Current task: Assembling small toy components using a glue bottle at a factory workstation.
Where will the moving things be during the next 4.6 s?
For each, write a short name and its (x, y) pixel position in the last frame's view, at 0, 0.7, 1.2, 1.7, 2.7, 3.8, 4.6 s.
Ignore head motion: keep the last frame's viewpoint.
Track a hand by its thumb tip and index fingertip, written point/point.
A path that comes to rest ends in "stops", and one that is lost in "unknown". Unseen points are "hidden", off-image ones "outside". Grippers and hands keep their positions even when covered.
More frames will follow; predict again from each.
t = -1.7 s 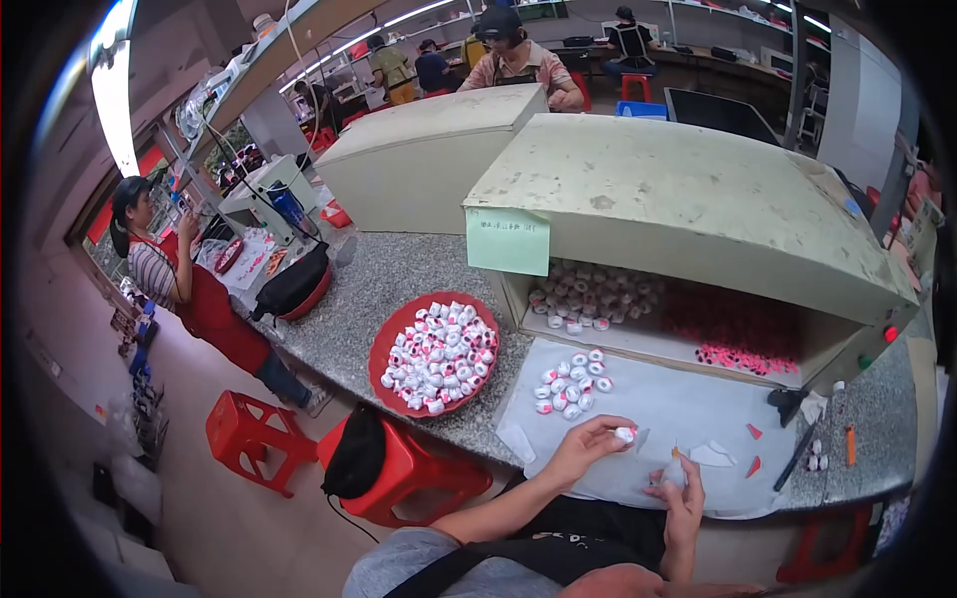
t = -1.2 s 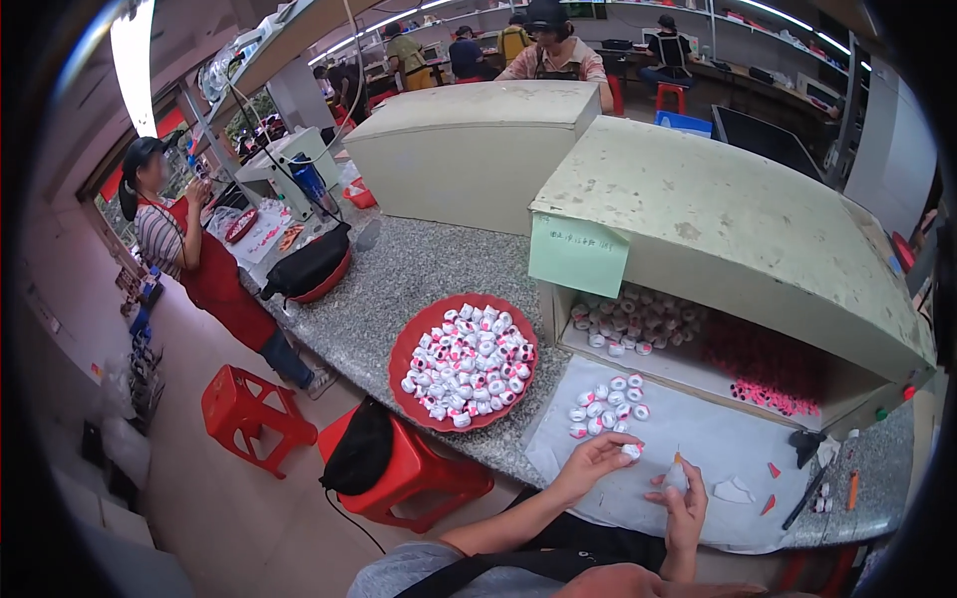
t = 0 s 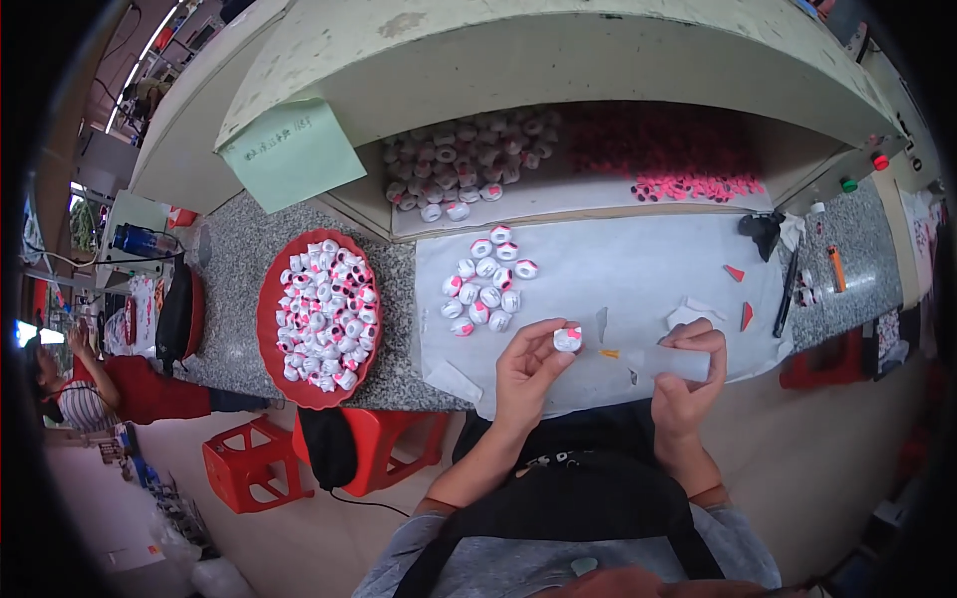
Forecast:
translucent glue bottle with orange nozzle: (673, 363) (646, 392) (650, 397) (648, 401) (645, 400) (611, 194) (637, 347)
white and pink toy head: (567, 339) (572, 346) (572, 347) (579, 351) (581, 352) (493, 331) (576, 346)
left hand: (569, 356)/(561, 324) (573, 364)/(566, 329) (573, 365)/(566, 330) (579, 370)/(574, 333) (580, 369)/(581, 340) (499, 346)/(482, 315) (570, 361)/(575, 334)
right hand: (659, 368)/(686, 343) (613, 410)/(657, 379) (612, 411)/(659, 384) (611, 417)/(658, 391) (609, 414)/(652, 387) (597, 201)/(599, 191) (596, 362)/(600, 355)

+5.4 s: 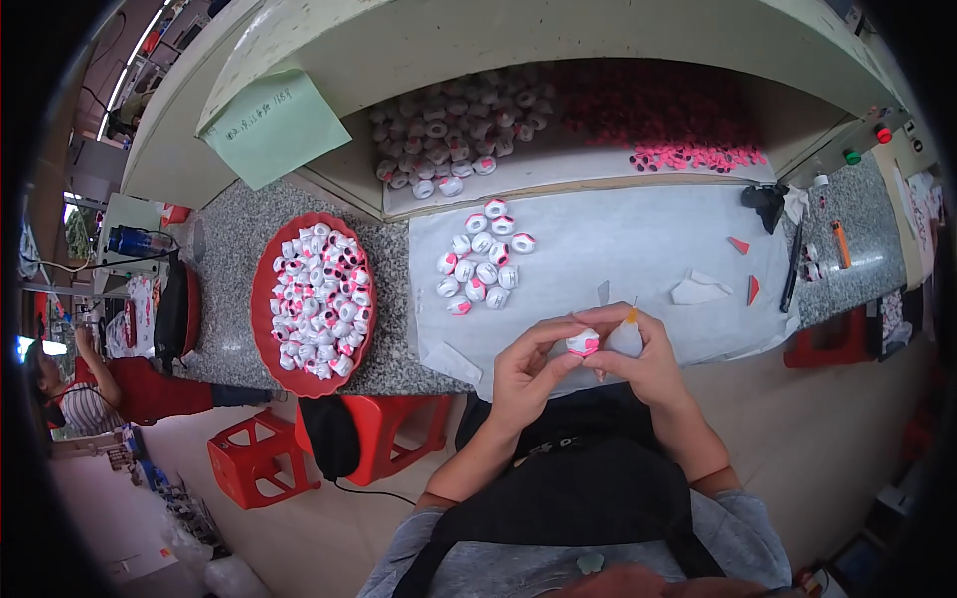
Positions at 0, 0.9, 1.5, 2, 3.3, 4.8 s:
translucent glue bottle with orange nozzle: (627, 338) (629, 342) (629, 341) (625, 333) (633, 307) (658, 320)
left hand: (575, 358)/(575, 326) (578, 359)/(582, 336) (579, 357)/(580, 328) (578, 351)/(580, 324) (571, 346)/(583, 313) (523, 295)/(533, 273)
right hand: (587, 360)/(581, 320) (592, 361)/(588, 334) (592, 355)/(589, 329) (592, 348)/(588, 324) (599, 322)/(600, 295) (630, 328)/(625, 305)

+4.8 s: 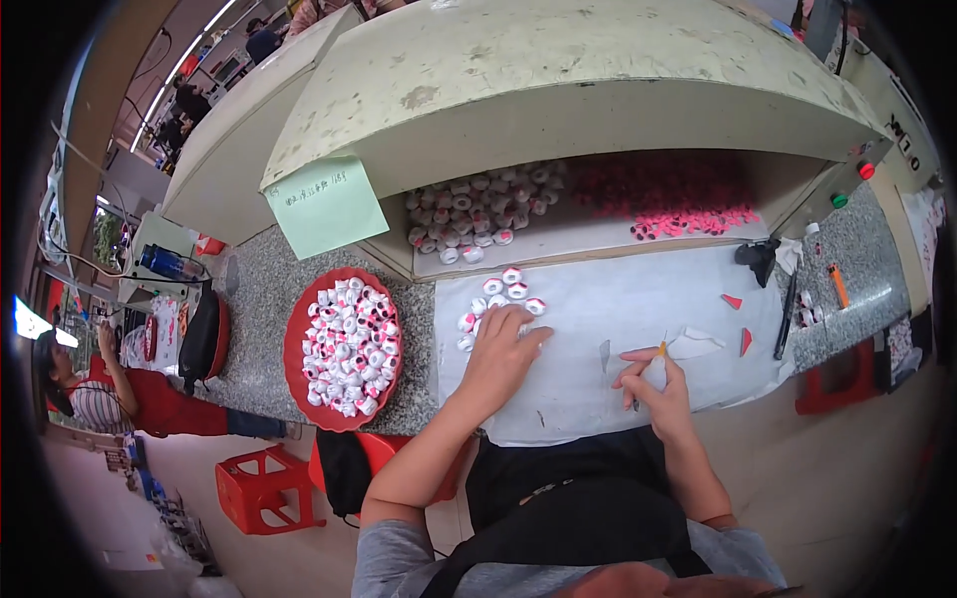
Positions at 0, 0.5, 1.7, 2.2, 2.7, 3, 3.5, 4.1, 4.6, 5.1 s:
translucent glue bottle with orange nozzle: (655, 372) (659, 375) (664, 398) (644, 424) (641, 424) (645, 424) (643, 425) (644, 422) (651, 244) (609, 211)
white and pink toy head: hidden hidden (569, 380) (574, 383) (575, 383) (575, 383) (580, 385) (580, 383) (551, 363) (549, 359)
left hand: (535, 351)/(544, 332) (551, 201)/(552, 189) (570, 398)/(563, 369) (577, 400)/(566, 367) unknown
right hand: (629, 380)/(626, 360) (632, 381)/(632, 364) (653, 410)/(681, 380) (612, 444)/(652, 411) (610, 445)/(646, 412) (613, 441)/(650, 411) (609, 443)/(648, 413) (612, 436)/(648, 408) (636, 256)/(641, 235) (617, 220)/(613, 207)

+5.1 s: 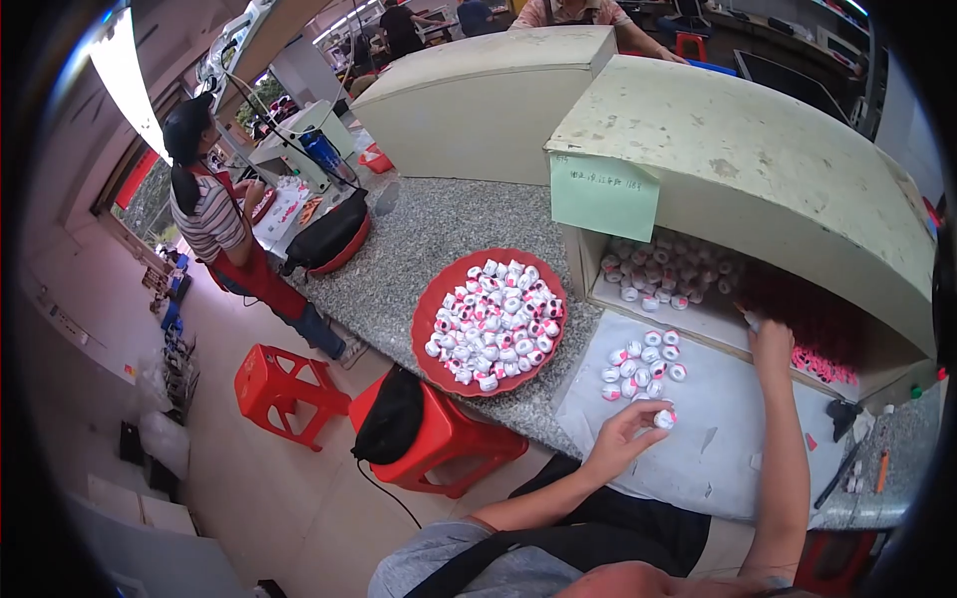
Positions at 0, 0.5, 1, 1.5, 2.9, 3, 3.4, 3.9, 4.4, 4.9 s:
translucent glue bottle with orange nozzle: (754, 321) (743, 447) (717, 465) (706, 468) (721, 459) stops
white and pink toy head: (665, 419) (667, 425) (676, 445) (675, 454) (690, 449) (688, 446) (690, 444) (687, 441) (691, 446) (694, 449)
small pink and black toy insert: hidden (699, 437) (679, 452) (677, 461) hidden hidden hidden hidden hidden hidden
left hand: (662, 435)/(667, 406) (663, 442)/(670, 413) (669, 458)/(680, 436) (666, 462)/(677, 440) (679, 454)/(697, 436) (678, 453)/(696, 434) (677, 453)/(695, 432) (677, 450)/(693, 432) (681, 454)/(697, 438) (686, 455)/(700, 441)
right hand: (756, 333)/(758, 320) (711, 442)/(719, 439) (689, 460)/(696, 458) (672, 470)/(686, 438) (691, 457)/(699, 440) (690, 455)/(699, 438) (688, 454)/(699, 434) (691, 450)/(699, 433) (691, 455)/(698, 436) (695, 456)/(703, 440)

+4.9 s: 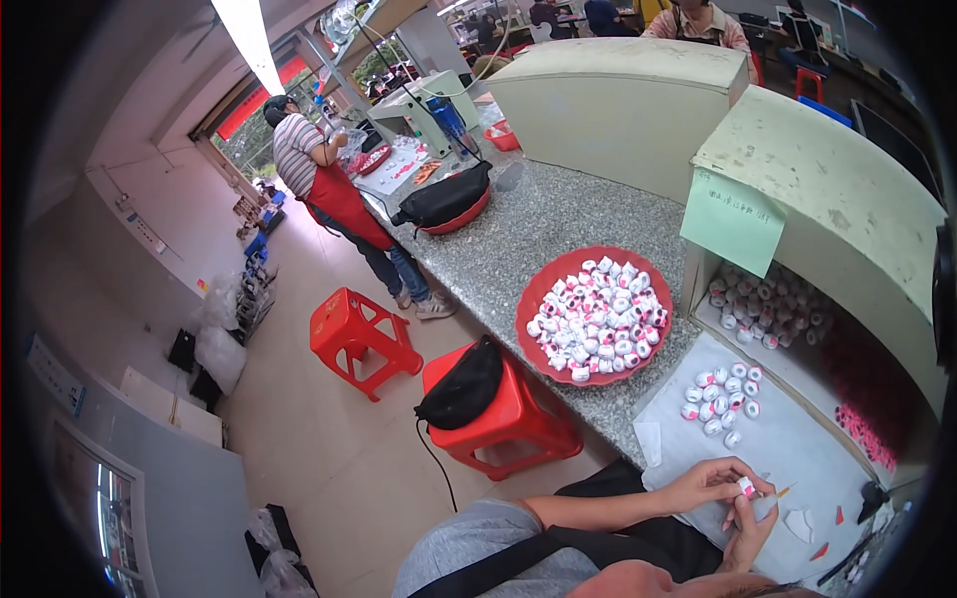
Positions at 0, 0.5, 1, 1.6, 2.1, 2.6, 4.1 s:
translucent glue bottle with orange nozzle: (764, 505) (756, 504) (752, 512) (749, 507) (774, 518) (764, 518) (795, 520)
white and pink toy head: (746, 487) (739, 485) (733, 491) (730, 486) (726, 462) (721, 437) (721, 437)
left hand: (739, 489)/(755, 480) (730, 487)/(746, 478) (724, 495)/(738, 481) (721, 493)/(733, 478) (707, 463)/(730, 449) (776, 376)/(793, 363) (727, 477)/(742, 464)
right hand: (744, 495)/(755, 482) (735, 497)/(743, 481) (733, 501)/(740, 484) (730, 498)/(740, 481) (755, 502)/(764, 487) (746, 509)/(755, 494) (792, 525)/(805, 518)

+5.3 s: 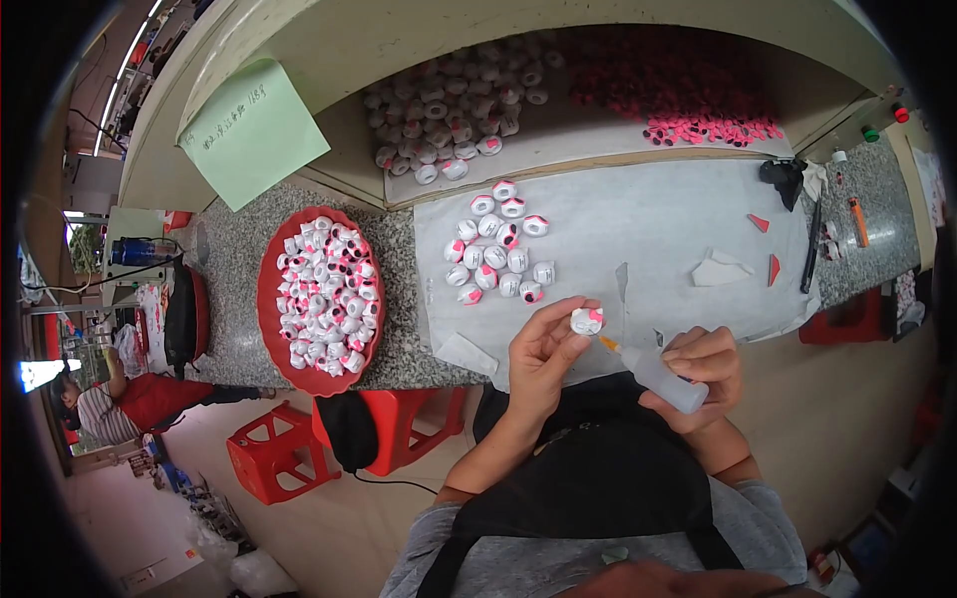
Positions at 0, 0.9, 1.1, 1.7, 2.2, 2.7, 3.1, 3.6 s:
translucent glue bottle with orange nozzle: (665, 378) (669, 381) (668, 381) (673, 379) (678, 150) (595, 100) (640, 120) (665, 312)
white and pink toy head: (586, 320) (593, 322) (595, 325) (594, 321) (554, 305) (539, 307) (560, 309) (583, 316)
small pink and black toy insert: hidden hidden hidden hidden hidden hidden (612, 128) (603, 331)
left hand: (585, 341)/(580, 299) (591, 342)/(587, 300) (594, 345)/(589, 305) (595, 343)/(593, 308) (557, 326)/(543, 290) (543, 326)/(527, 290) (565, 329)/(551, 293) (584, 334)/(580, 303)
right hand: (629, 404)/(675, 367) (637, 404)/(681, 369) (635, 403)/(679, 370) (639, 397)/(682, 365) (650, 166)/(658, 140) (595, 108)/(593, 88) (624, 137)/(636, 124) (622, 331)/(629, 321)

